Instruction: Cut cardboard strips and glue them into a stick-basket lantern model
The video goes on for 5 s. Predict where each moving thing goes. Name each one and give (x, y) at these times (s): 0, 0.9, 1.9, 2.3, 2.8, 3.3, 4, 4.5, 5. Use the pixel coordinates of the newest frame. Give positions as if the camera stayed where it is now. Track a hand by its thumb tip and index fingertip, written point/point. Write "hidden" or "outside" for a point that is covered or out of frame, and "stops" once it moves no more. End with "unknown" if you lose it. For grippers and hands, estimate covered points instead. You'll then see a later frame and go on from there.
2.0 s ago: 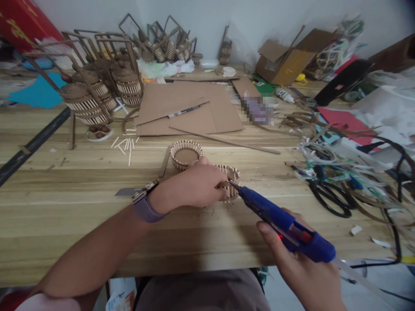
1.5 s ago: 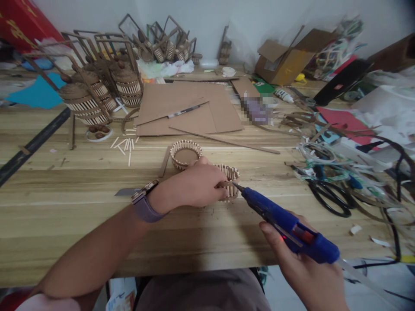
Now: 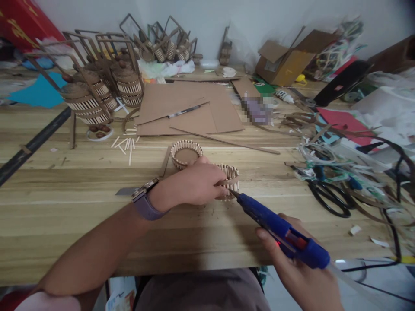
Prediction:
blue hot glue gun: (281, 230) (280, 230) (286, 230) (286, 230) (286, 231) (288, 232) (285, 230) (288, 246) (280, 242)
right hand: (258, 229)/(265, 241) (259, 229)/(263, 241) (262, 230)/(266, 240) (260, 231)/(265, 239) (261, 231)/(264, 238) (262, 232)/(264, 235) (261, 232)/(264, 238) (265, 240)/(271, 248) (257, 239)/(267, 248)

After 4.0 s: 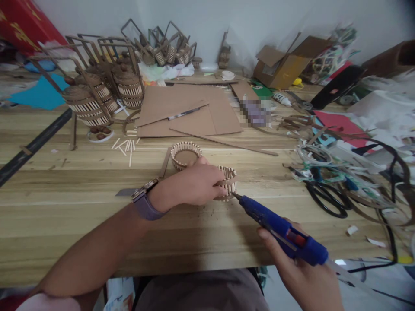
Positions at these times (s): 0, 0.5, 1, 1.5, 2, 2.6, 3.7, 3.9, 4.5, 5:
blue hot glue gun: (283, 230) (286, 245) (277, 241) (277, 240) (277, 241) (302, 210) (279, 189) stops
stick basket with cardboard bands: (225, 184) (225, 184) (225, 184) (225, 185) (225, 185) (222, 179) (219, 172) (219, 171) (231, 180) (224, 182)
long cardboard strip: (224, 143) (224, 143) (224, 143) (224, 143) (224, 143) (224, 143) (216, 138) (230, 130) (280, 74) (239, 85)
left hand: (224, 191)/(210, 196) (223, 190)/(210, 196) (224, 192)/(210, 196) (223, 191)/(210, 197) (224, 191)/(211, 197) (223, 190)/(217, 196) (215, 186)/(217, 189) (213, 184)/(216, 190) (229, 185)/(219, 190) (227, 186)/(218, 189)
right hand: (260, 232)/(262, 238) (263, 240)/(270, 247) (256, 239)/(265, 247) (255, 238)/(265, 248) (257, 239)/(264, 248) (282, 216)/(276, 216) (265, 153)/(260, 154) (273, 155)/(273, 156) (253, 156)/(253, 166) (231, 169)/(244, 176)

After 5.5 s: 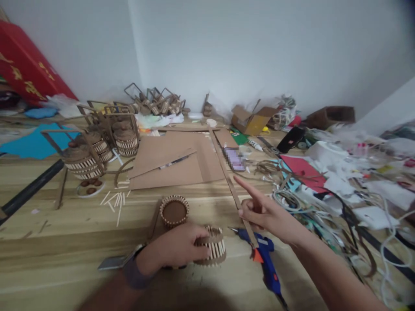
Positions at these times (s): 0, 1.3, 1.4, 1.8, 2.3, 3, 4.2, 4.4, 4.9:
stick basket with cardboard bands: (210, 246) (212, 245) (212, 245) (210, 246) (211, 240) (205, 226) stops
long cardboard strip: (235, 195) (246, 169) (238, 177) (219, 163) (217, 154) (278, 179) (277, 170) (278, 172) (283, 182)
left hand: (206, 255)/(200, 255) (212, 250)/(204, 253) (212, 251)/(206, 254) (212, 253)/(207, 257) (221, 259)/(214, 256) (214, 253)/(208, 246) (212, 249)/(206, 245) (211, 248)/(207, 245) (215, 251)/(205, 246)
right hand: (235, 211)/(227, 188) (243, 196)/(248, 199) (232, 216)/(239, 218) (212, 217)/(221, 216) (211, 213)/(218, 214) (220, 242)/(217, 243) (213, 247)/(208, 247) stops

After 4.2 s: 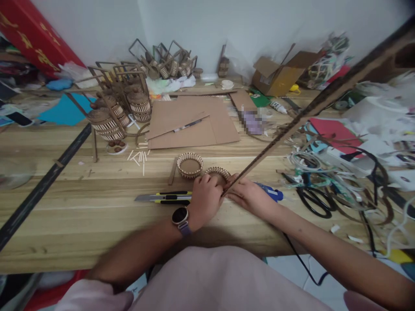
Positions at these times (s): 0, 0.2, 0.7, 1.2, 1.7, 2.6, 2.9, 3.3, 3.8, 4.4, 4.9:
blue hot glue gun: (270, 194) (270, 194) (270, 194) (270, 194) (270, 194) (298, 205) (290, 201) (276, 194) (275, 195) (278, 197) (280, 196)
stick basket with cardboard bands: (217, 179) (217, 178) (217, 178) (217, 178) (219, 176) (227, 169) (222, 167) (221, 166) (222, 167) stops
long cardboard strip: (305, 116) (305, 118) (308, 129) (300, 104) (167, 91) (148, 188) (151, 196) (153, 195) (152, 195) (152, 191) (153, 179)
left hand: (224, 196)/(219, 193) (223, 195)/(220, 194) (226, 197)/(218, 193) (224, 194)/(219, 194) (222, 188)/(222, 189) (228, 192)/(225, 190) (222, 190)/(222, 186) (221, 188)/(221, 185) (221, 190)/(220, 186) stops
right hand: (226, 193)/(221, 193) (225, 192)/(221, 194) (225, 193)/(221, 194) (227, 191)/(222, 192) (271, 190)/(272, 196) (291, 221)/(288, 222) unknown

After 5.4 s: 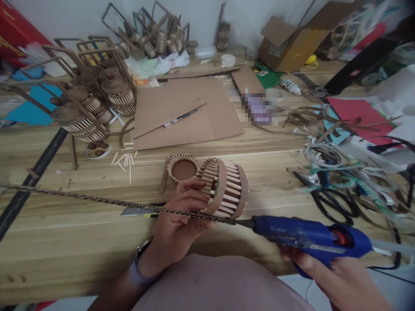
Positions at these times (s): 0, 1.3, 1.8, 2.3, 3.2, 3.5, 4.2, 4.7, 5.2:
blue hot glue gun: (309, 239) (297, 218) (276, 193) (278, 196) stops
stick basket with cardboard bands: (224, 188) (219, 187) (218, 184) (226, 188) (227, 190) (227, 191) (226, 192) (228, 192) (234, 200)
long cardboard strip: (120, 203) (117, 196) (117, 212) (116, 219) (116, 243) (155, 281) (166, 289) (163, 287) (116, 287)
left hand: (221, 223)/(218, 218) (212, 218)/(213, 213) (218, 214)/(218, 211) (227, 221)/(225, 215) (230, 228)/(230, 220) (231, 232)/(235, 223) (234, 235)/(237, 225) (232, 237)/(235, 229) (235, 245)/(240, 235)
right hand: (287, 251)/(281, 259) (288, 228)/(279, 235) (280, 198)/(281, 204) (236, 224)/(240, 221) (239, 218)/(237, 222) (235, 219)/(237, 220) (237, 222)/(238, 220) (245, 222)/(237, 219) (249, 231)/(245, 229)

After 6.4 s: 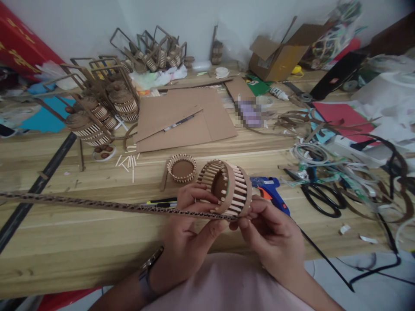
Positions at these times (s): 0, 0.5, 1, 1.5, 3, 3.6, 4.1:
stick basket with cardboard bands: (226, 188) (225, 187) (226, 188) (225, 188) (228, 206) stops
long cardboard strip: (120, 206) (122, 213) (123, 192) (120, 191) (313, 113) (319, 147) (318, 151)
left hand: (228, 219)/(228, 214) (228, 217)/(228, 212) (225, 214)/(227, 210) (225, 212)/(226, 207) (243, 228)/(237, 200) (255, 267)/(209, 171) (247, 237)/(222, 179)
right hand: (237, 216)/(240, 222) (240, 213)/(240, 219) (245, 214)/(242, 209) (261, 204)/(257, 213) (243, 209)/(241, 212) (258, 211)/(249, 206) (258, 214)/(248, 207)

